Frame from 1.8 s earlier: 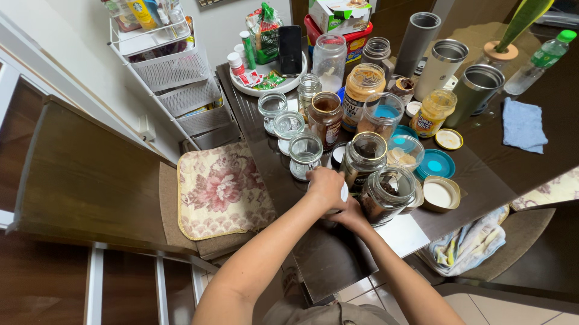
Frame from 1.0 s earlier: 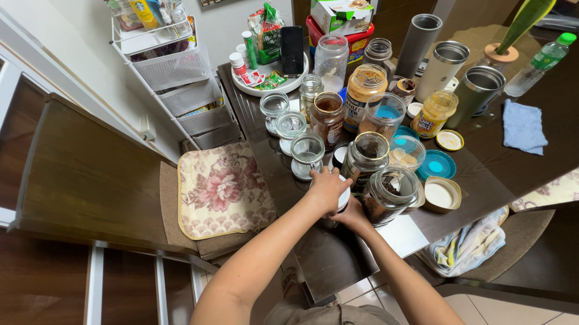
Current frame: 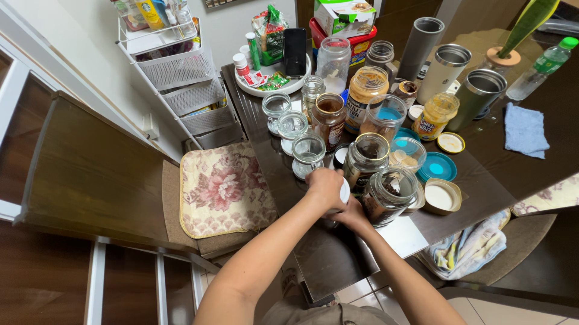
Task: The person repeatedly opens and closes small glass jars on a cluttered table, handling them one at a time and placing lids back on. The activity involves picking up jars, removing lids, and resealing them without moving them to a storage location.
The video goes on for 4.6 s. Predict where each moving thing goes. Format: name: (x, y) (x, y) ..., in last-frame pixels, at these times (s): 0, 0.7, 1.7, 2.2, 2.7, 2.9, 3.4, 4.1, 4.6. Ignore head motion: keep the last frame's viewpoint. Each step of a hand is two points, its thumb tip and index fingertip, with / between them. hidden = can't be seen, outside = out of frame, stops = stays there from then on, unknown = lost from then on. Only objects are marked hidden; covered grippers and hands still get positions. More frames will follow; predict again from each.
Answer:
left hand: (342, 208)/(334, 179) (329, 216)/(351, 179) (340, 209)/(333, 178) (327, 219)/(355, 182) (346, 212)/(338, 172) (326, 217)/(352, 179) (355, 206)/(328, 178) (341, 210)/(336, 179) (325, 215)/(353, 183)

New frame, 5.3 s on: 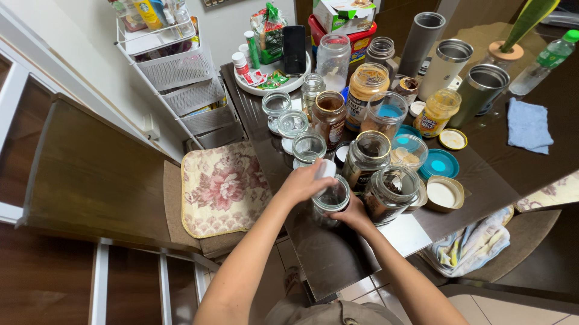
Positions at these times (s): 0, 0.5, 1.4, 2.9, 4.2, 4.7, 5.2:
small clear glass jar: (330, 203) (333, 202) (329, 198) (327, 190) (323, 188) stops
white jar lid: (326, 172) (296, 195) (321, 212) (327, 205) (327, 198) (326, 201) (329, 206)
left hand: (333, 182)/(320, 164) (291, 183)/(298, 189) (308, 193)/(313, 198) (324, 187)/(310, 171) (337, 203)/(305, 160) (333, 205)/(302, 161) (331, 202)/(297, 163)

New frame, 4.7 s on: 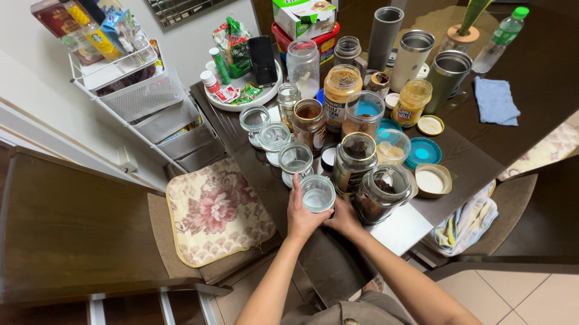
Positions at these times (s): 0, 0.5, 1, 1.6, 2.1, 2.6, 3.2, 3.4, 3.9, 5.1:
small clear glass jar: (317, 197) (314, 195) (300, 192) (295, 201) (300, 201) (300, 202) (303, 212) stops
white jar lid: (321, 206) (325, 210) (321, 208) (322, 208) (321, 211) (329, 203) (304, 199) stops
left hand: (331, 211)/(292, 172) (328, 208)/(287, 175) (313, 204)/(278, 175) (307, 213)/(272, 179) (312, 215)/(280, 180) (312, 216)/(279, 182) (322, 218)/(283, 183) (320, 218)/(285, 182) (320, 216)/(292, 184) (321, 217)/(293, 186)
right hand: (321, 221)/(325, 192) (317, 220)/(328, 186) (314, 225)/(327, 182) (319, 224)/(325, 180) (318, 231)/(321, 189) (322, 217)/(333, 185) (319, 220)/(289, 188) (319, 217)/(287, 190) (312, 221)/(289, 183) (313, 216)/(287, 188)

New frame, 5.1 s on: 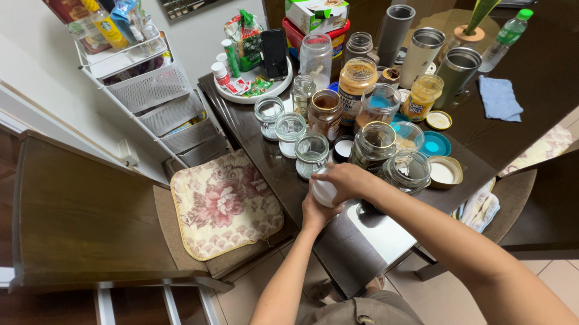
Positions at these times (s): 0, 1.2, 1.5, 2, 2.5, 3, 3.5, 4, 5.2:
left hand: (344, 206)/(314, 176) (345, 206)/(319, 176) (345, 206)/(317, 174) (344, 206)/(316, 174) (345, 205)/(316, 175) (344, 204)/(320, 176) (345, 205)/(320, 175) (347, 207)/(325, 182) (350, 206)/(324, 177)
right hand: (337, 204)/(310, 176) (336, 204)/(313, 172) (345, 204)/(316, 173) (332, 203)/(311, 173) (343, 203)/(311, 176) (339, 205)/(318, 166) (329, 203)/(320, 166) (345, 209)/(313, 186) (346, 211)/(317, 179)

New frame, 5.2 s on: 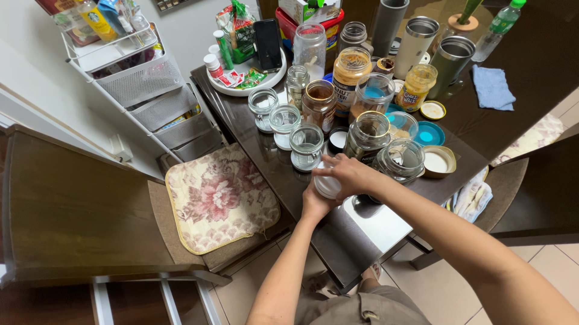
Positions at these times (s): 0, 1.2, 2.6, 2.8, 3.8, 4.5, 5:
left hand: (345, 198)/(320, 170) (339, 196)/(327, 175) (340, 200)/(332, 180) (341, 206)/(334, 184) (339, 204)/(331, 182) (340, 204)/(326, 179) (341, 200)/(320, 177)
right hand: (342, 203)/(313, 172) (321, 198)/(316, 171) (323, 213)/(314, 177) (328, 214)/(313, 183) (323, 210)/(311, 181) (325, 210)/(310, 182) (317, 204)/(313, 179)

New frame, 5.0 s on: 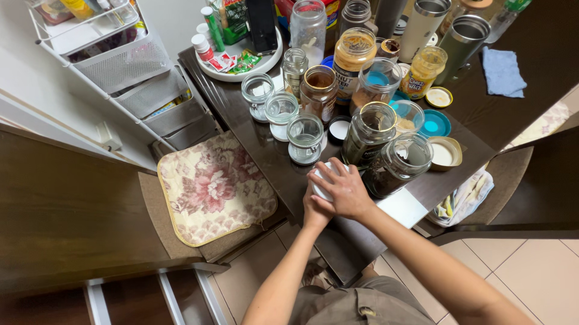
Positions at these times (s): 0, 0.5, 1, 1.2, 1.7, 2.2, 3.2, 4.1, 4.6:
small clear glass jar: (323, 198) (323, 198) (322, 201) (322, 201) hidden hidden hidden (326, 198) (280, 175)
white jar lid: (326, 182) (325, 184) (325, 183) (325, 187) (322, 185) (328, 183) (330, 181) (328, 183) (278, 161)
left hand: (340, 194)/(318, 169) (337, 200)/(328, 178) (337, 195)/(319, 173) (337, 200)/(324, 175) (335, 196)/(315, 172) (340, 198)/(325, 172) (341, 194)/(322, 175) (345, 198)/(320, 172) (298, 177)/(280, 165)
right hand: (315, 199)/(311, 173) (319, 203)/(310, 179) (313, 198)/(310, 176) (322, 210)/(309, 183) (312, 202)/(307, 179) (323, 204)/(313, 179) (323, 202)/(314, 177) (324, 183)/(315, 165) (320, 158)/(324, 137)

